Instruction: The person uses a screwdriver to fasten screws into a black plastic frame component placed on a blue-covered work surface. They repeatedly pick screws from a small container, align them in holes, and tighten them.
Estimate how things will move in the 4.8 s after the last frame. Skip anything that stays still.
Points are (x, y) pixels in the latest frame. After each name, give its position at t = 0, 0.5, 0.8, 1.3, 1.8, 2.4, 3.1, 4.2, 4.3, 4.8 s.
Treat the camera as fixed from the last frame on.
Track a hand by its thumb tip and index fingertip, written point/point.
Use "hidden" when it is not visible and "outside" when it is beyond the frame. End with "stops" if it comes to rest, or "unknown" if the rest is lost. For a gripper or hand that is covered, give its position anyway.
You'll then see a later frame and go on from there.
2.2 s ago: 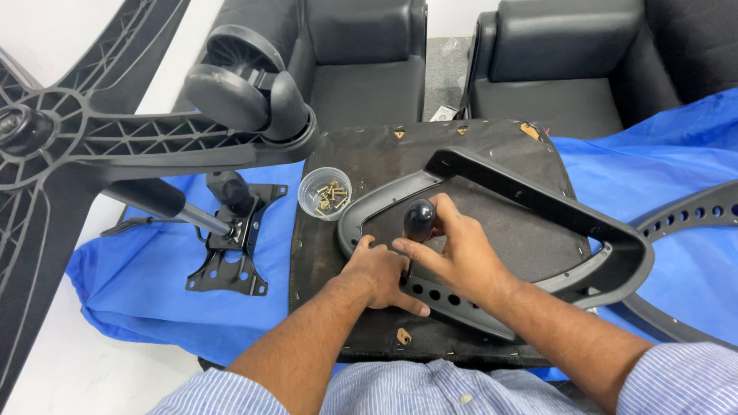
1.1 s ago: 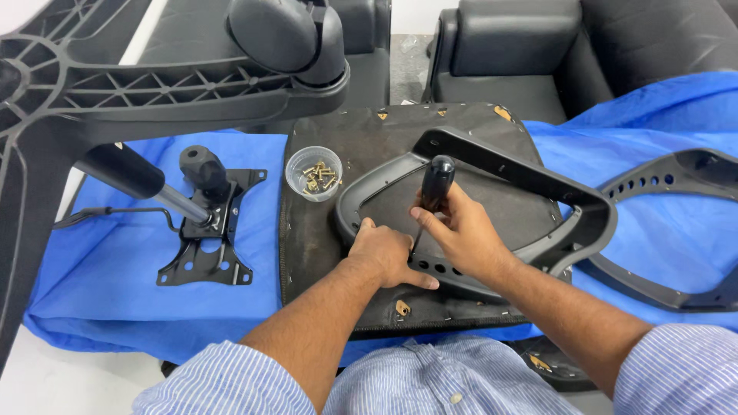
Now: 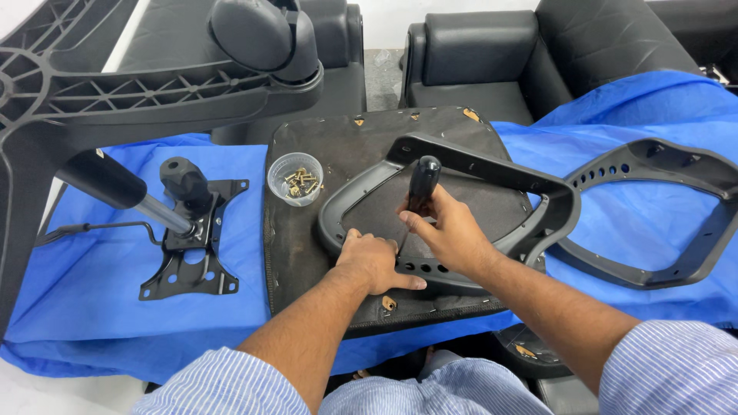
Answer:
left hand: (425, 291)/(387, 262) (423, 297)/(384, 263) (420, 291)/(384, 262) (391, 262)/(390, 269) (396, 267)/(391, 279) (411, 265)/(399, 267) (408, 264)/(397, 259) (424, 288)/(398, 270) (424, 288)/(399, 269) (407, 261)/(395, 267)
right hand: (403, 217)/(407, 202) (410, 218)/(405, 198) (413, 220)/(410, 201) (414, 218)/(412, 203) (409, 218)/(416, 206) (406, 212)/(417, 201) (408, 217)/(401, 196) (400, 223)/(405, 217) (400, 225)/(408, 217) (402, 217)/(401, 206)

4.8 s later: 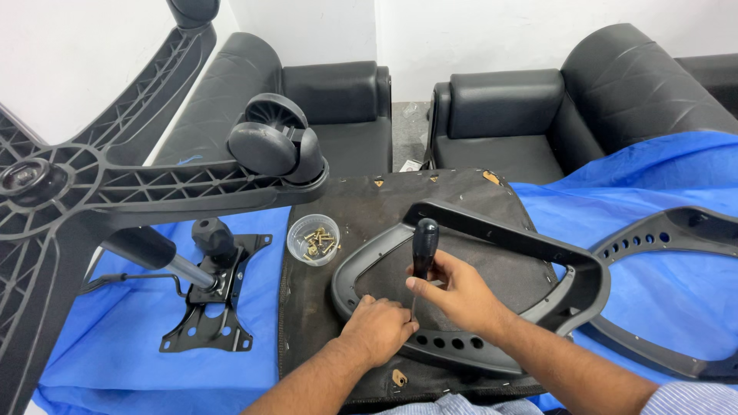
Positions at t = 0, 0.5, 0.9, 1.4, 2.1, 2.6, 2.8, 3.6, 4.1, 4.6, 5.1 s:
black-handled screwdriver: (422, 258) (426, 261) (415, 269) (420, 269) (418, 271) (424, 266) (423, 268) (415, 267) stops
left hand: (417, 326)/(406, 330) (416, 326)/(405, 329) (426, 372)/(401, 327) stops
right hand: (409, 284)/(410, 271) (446, 227)/(420, 235) (414, 253)/(410, 231) (408, 273)/(420, 246) (416, 255)/(416, 245) (419, 251)/(426, 215) (425, 262)/(421, 218) (415, 262)/(406, 211) (407, 269)/(396, 213) (408, 266)/(405, 213) (412, 267)/(411, 214)

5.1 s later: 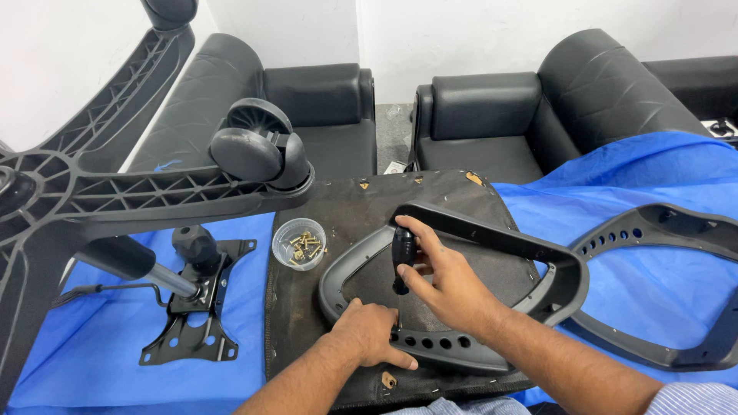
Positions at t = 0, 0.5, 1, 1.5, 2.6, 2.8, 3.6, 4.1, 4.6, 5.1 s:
black-handled screwdriver: (401, 270) (404, 270) (416, 275) (424, 271) (445, 277) (450, 274) (449, 272) (452, 271) (456, 269) (464, 268)
left hand: (412, 372)/(390, 328) (416, 372)/(389, 325) (416, 373)/(391, 331) (395, 334)/(398, 331) (396, 339)/(396, 333) (394, 337)/(396, 333) (398, 330)/(393, 333) (401, 328)/(394, 330) (400, 316)/(394, 324) (403, 330)/(399, 332)
right hand: (400, 270)/(398, 216) (401, 271)/(401, 217) (409, 276)/(421, 230) (420, 268)/(436, 222) (455, 267)/(464, 231) (460, 257)/(472, 232) (462, 256)/(472, 231) (467, 253)/(477, 233) (469, 248)/(483, 240) (479, 245)/(491, 242)

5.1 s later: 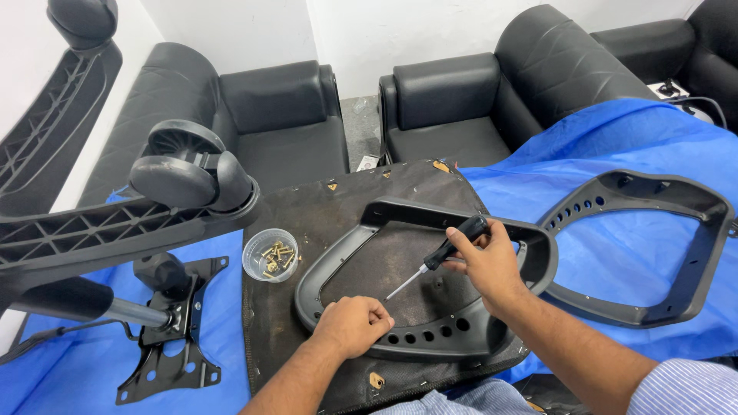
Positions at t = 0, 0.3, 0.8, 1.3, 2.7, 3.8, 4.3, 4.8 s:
black-handled screwdriver: (441, 255) (439, 255) (448, 257) (461, 255) (402, 270) (398, 266) (403, 262) (402, 260)
left hand: (388, 324)/(384, 326) (382, 320)/(383, 319) (373, 321)/(375, 310) (354, 310)/(359, 297) (372, 317)/(374, 323) (377, 303)/(365, 316) (382, 302)/(372, 310) (343, 297)/(320, 318)
right hand: (452, 231)/(465, 226) (454, 232)/(467, 228) (464, 234)/(477, 233) (482, 239)/(495, 234) (398, 271)/(407, 232) (401, 241)/(392, 236) (409, 234)/(400, 230) (413, 228)/(399, 225)

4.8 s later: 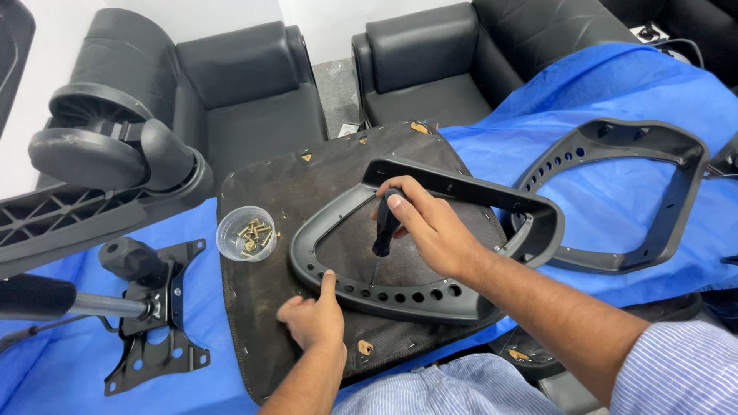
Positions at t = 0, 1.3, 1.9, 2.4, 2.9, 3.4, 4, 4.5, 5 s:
black-handled screwdriver: (384, 232) (385, 233) (385, 233) (381, 234) (382, 236) (378, 238) (376, 237) (379, 235) (366, 246)
left hand: (329, 272)/(307, 296) (375, 327)/(363, 285) (376, 329)/(366, 286) (374, 329)/(365, 285) (375, 330)/(366, 286) (374, 332)/(365, 290) (392, 325)/(373, 293) (394, 328)/(371, 293) (394, 328)/(365, 295)
right hand: (394, 197)/(380, 195) (401, 196)/(380, 199) (386, 200)/(381, 207) (392, 197)/(366, 207) (395, 192)/(359, 202) (382, 197)/(366, 213) (383, 194)/(359, 214) (384, 193)/(361, 205) (359, 214)/(354, 225)

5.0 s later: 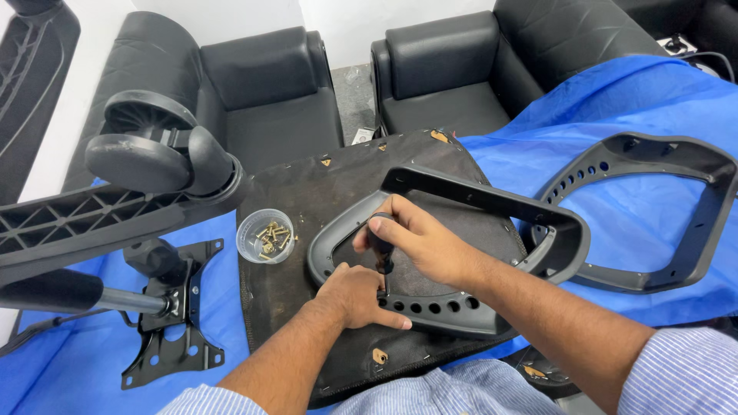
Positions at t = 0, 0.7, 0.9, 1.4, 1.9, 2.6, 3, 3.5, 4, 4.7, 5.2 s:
black-handled screwdriver: (383, 251) (384, 249) (387, 247) (386, 247) (379, 250) (383, 249) (383, 248) (374, 263) (375, 260) (382, 251) (379, 256)
right hand: (376, 219)/(371, 230) (383, 208)/(370, 229) (394, 205)/(364, 226) (388, 212)/(368, 232) (370, 224)/(358, 236) (382, 214)/(360, 234) (371, 219)/(371, 225) (360, 236)/(352, 256) (359, 231)/(349, 254) (374, 217)/(362, 237) (369, 221)/(360, 240)

